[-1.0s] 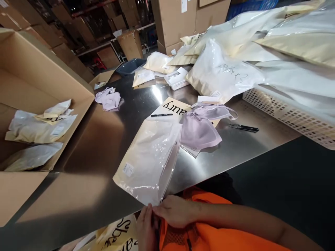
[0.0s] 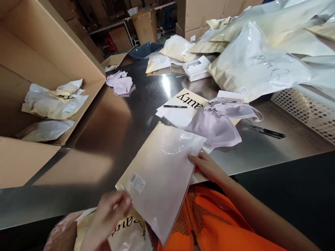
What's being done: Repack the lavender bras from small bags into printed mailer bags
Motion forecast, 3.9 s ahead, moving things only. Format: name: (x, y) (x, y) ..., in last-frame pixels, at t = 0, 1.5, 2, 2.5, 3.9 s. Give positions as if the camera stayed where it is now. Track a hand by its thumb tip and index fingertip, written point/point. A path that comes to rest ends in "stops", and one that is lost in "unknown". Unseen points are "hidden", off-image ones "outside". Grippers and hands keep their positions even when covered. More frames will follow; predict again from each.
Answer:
cream and white mailer bag with barcode sticker: (162, 174) (182, 156) hidden hidden hidden
lavender bra: (219, 124) (219, 124) (219, 124) (217, 125) (231, 145)
left hand: (136, 194)/(130, 208) (144, 111)/(143, 118) unknown
right hand: (187, 157)/(185, 157) (207, 151)/(192, 154) outside (236, 123)/(241, 127) unknown

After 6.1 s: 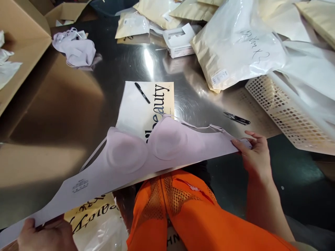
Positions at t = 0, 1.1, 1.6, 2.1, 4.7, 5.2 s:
lavender bra: (148, 150) (145, 152) (139, 154) (119, 168) (229, 128) (211, 137)
cream and white mailer bag with black lettering: (147, 112) (147, 112) (147, 112) (147, 112) (129, 138) (114, 145)
right hand: (230, 139)/(244, 132) (239, 134)/(245, 120) unknown

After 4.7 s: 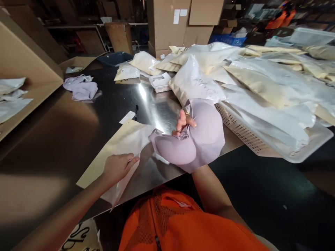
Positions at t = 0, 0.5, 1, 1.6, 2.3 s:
lavender bra: (191, 139) (179, 147) (167, 157) (170, 158) (178, 154)
cream and white mailer bag with black lettering: (118, 157) (103, 162) (104, 158) stops
left hand: (136, 158)/(127, 167) (141, 162)/(139, 161) (156, 164)/(151, 173) (135, 169)/(133, 187) (171, 173)/(166, 185)
right hand: (199, 119)/(192, 127) (187, 126)/(191, 132) (164, 139)/(168, 143) (169, 138)/(176, 138) (183, 141)/(180, 146)

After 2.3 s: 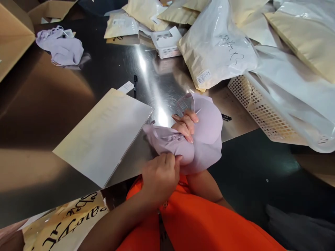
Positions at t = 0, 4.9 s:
lavender bra: (189, 138) (151, 160)
cream and white mailer bag with black lettering: (104, 136) (109, 129)
left hand: (179, 159)/(172, 170) (117, 150)/(110, 126)
right hand: (196, 122)/(192, 129) (143, 142)/(146, 144)

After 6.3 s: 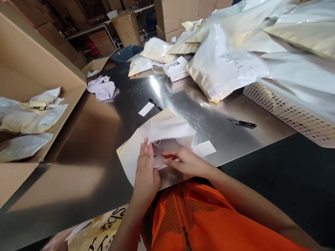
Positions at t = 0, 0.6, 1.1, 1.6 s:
white paper tag: (204, 149) (170, 152) hidden hidden
left hand: (151, 169)/(151, 142) (154, 169)/(161, 145) (145, 181)/(145, 178) (162, 190)/(161, 202)
right hand: (167, 156)/(168, 156) (185, 162)/(174, 156) (174, 149)/(171, 150) unknown

